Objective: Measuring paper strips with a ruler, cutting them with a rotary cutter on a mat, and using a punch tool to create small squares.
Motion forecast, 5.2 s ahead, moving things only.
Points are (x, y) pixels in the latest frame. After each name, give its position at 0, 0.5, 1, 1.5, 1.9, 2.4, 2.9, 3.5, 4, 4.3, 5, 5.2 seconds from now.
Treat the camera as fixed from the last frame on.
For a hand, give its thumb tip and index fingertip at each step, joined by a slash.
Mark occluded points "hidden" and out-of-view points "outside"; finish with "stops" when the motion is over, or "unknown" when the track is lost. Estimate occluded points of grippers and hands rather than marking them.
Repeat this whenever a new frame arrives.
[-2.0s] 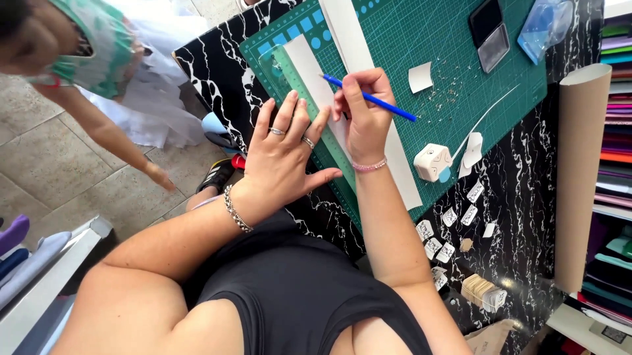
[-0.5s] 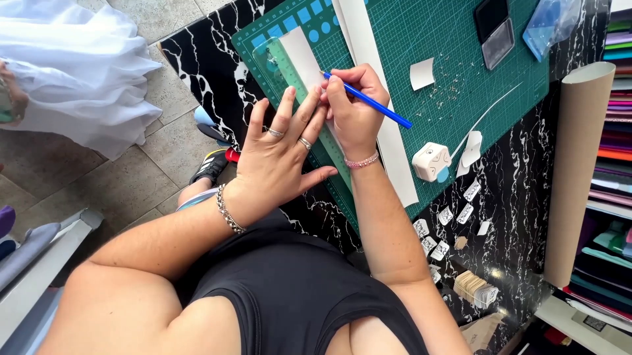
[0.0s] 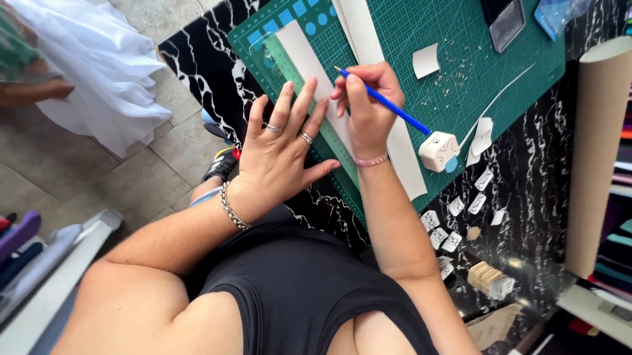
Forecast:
blue pen: (384, 102) (387, 126) (387, 127) (386, 127) (384, 126) (406, 132) (398, 162) (393, 156) stops
translucent green ruler: (320, 118) (325, 122) (326, 122) (325, 121) (324, 120) (325, 124) (330, 132) stops
left hand: (341, 165)/(324, 98) (346, 164)/(319, 97) (348, 163)/(311, 107) stops
right hand: (353, 74)/(350, 77) (357, 101)/(354, 105) (356, 101)/(355, 105) (354, 100)/(354, 106) (353, 99)/(353, 105) (376, 105)/(372, 110) (369, 138)/(368, 138) (365, 133)/(363, 132) stops

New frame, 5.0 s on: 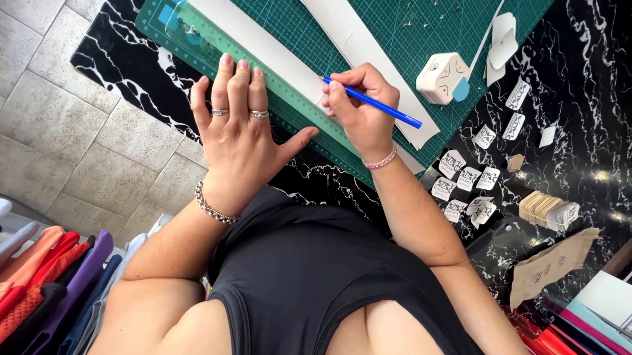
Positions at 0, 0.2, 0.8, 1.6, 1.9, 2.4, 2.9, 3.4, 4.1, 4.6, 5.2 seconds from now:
blue pen: (371, 102) (372, 101) (408, 124) (397, 130) (394, 128) (393, 124) (391, 125) (406, 128) (433, 166) (419, 154) (415, 151)
translucent green ruler: (286, 92) (287, 93) (297, 103) (296, 102) (296, 101) (296, 102) (296, 103) (309, 110) stops
left hand: (321, 126)/(256, 72) (321, 126)/(256, 72) (321, 127)/(287, 63) (321, 122)/(290, 64) (321, 122)/(289, 63) (331, 123)/(289, 61) (332, 123)/(288, 62) (342, 144)/(298, 79) (356, 189)/(357, 149) (352, 188)/(353, 149) (350, 186)/(345, 156)
right hand: (333, 81)/(333, 82) (333, 81)/(333, 83) (365, 101)/(364, 100) (363, 106)/(362, 112) (364, 106)/(361, 112) (361, 102)/(360, 109) (359, 103)/(359, 110) (373, 102)/(372, 110) (402, 138)/(401, 143) (393, 132)/(388, 138) (392, 129)/(389, 134)

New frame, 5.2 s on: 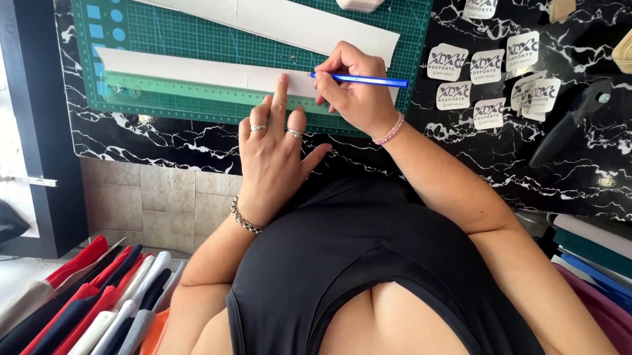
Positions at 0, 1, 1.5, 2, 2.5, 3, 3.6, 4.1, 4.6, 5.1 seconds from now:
blue pen: (358, 79) (357, 78) (355, 79) (378, 71) (390, 66) (402, 83) (397, 82) stops
left hand: (328, 146)/(296, 120) (328, 143)/(296, 117) (328, 142)/(297, 115) (330, 144)/(297, 112) (337, 157)/(324, 115) (336, 165)/(328, 114) (344, 158)/(330, 114) (343, 158)/(331, 114) (337, 162)/(331, 115) (343, 159)/(331, 115)
right hand: (317, 71)/(322, 78) (315, 71)/(324, 78) (315, 71)/(322, 79) (332, 62)/(336, 70) (345, 59)/(346, 67) (356, 76)/(361, 85) stops

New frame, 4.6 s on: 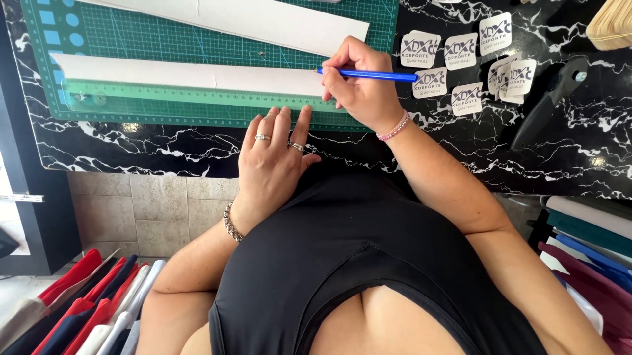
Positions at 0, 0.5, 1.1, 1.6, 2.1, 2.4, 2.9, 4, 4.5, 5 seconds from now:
blue pen: (367, 74) (366, 75) (392, 55) (404, 67) (396, 77) (398, 75) (397, 75) (525, 78) (568, 100) (563, 104)
translucent green ruler: (208, 97) (208, 97) (212, 97) (210, 97) (208, 99) (209, 99) (209, 98) (220, 99) (229, 101) (229, 101)
left hand: (319, 158)/(307, 111) (324, 155)/(307, 111) (327, 164)/(331, 108) (332, 158)/(332, 110) (336, 151)/(328, 112) (339, 151)/(329, 111) (334, 154)/(328, 112) (317, 126)/(334, 108) (298, 100)/(301, 80) (246, 28)/outside
right hand: (323, 66)/(333, 76) (324, 67)/(331, 76) (347, 51)/(351, 59) (361, 62)/(367, 71) (359, 70)/(364, 79) (360, 67)/(368, 78) (359, 68)/(366, 77) (492, 60)/(490, 48) (557, 128)/(584, 120) (449, 134)/(451, 126)

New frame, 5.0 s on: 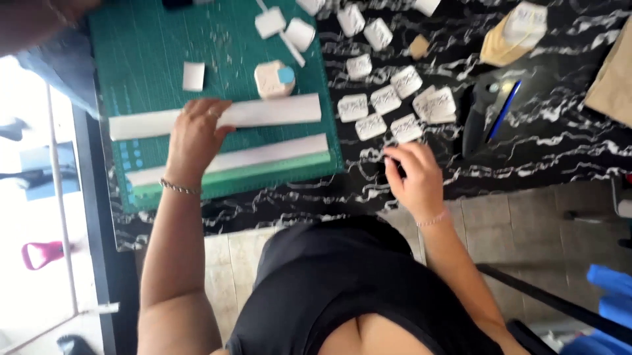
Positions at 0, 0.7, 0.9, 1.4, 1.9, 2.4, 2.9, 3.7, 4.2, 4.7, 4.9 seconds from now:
translucent green ruler: (233, 173) (233, 173) (233, 173) (233, 173) (232, 177) (197, 218) (162, 240) (164, 260) stops
black and grey rotary cutter: (480, 113) (483, 101) (497, 126) (345, 157) (353, 154) (333, 246) (225, 306) (184, 240) (177, 194) stops
left hand: (233, 131)/(230, 106) (212, 148)/(201, 131) (155, 191)/(140, 195) (157, 208)/(125, 209) (147, 214)/(126, 208) (113, 209)/(78, 186) (142, 204)/(95, 166) (142, 234)/(126, 179) stops
right hand: (387, 158)/(384, 152) (474, 121)/(493, 99) (487, 134)/(514, 113) (316, 177)/(331, 174) (321, 174)/(335, 173) (297, 251)/(308, 254) (193, 322)/(201, 325) (156, 268)/(169, 262) (154, 213)/(169, 205) (155, 212)/(171, 217) (154, 213)/(172, 219)

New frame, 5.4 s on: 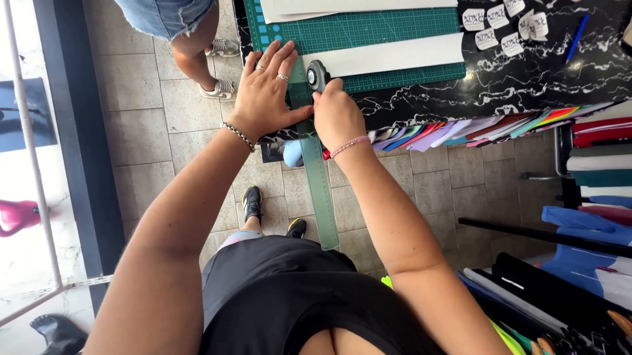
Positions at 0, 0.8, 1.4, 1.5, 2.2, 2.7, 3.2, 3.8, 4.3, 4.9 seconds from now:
translucent green ruler: (312, 152) (307, 150) (323, 164) (327, 167) (344, 175) (354, 158) (408, 107) (374, 73) (374, 65) outside
black and grey rotary cutter: (320, 84) (319, 41) (351, 184) (359, 187) (371, 196) (384, 187) (428, 102) (398, 75) (400, 71) (450, 3)
left hand: (316, 108)/(295, 52) (314, 109)/(292, 51) (323, 114)/(298, 57) (324, 115)/(298, 59) (324, 122)/(310, 65) (324, 120)/(311, 55) (324, 100)/(303, 38) (318, 95)/(301, 55) (312, 93)/(295, 63) unknown
right hand: (315, 94)/(329, 99) (318, 58)/(331, 62) (324, 194)/(337, 189) (332, 197)/(343, 195) (340, 205)/(352, 204) (362, 193)/(365, 189) (415, 125)/(413, 116) (402, 96)/(394, 72) (401, 88)/(394, 73) outside

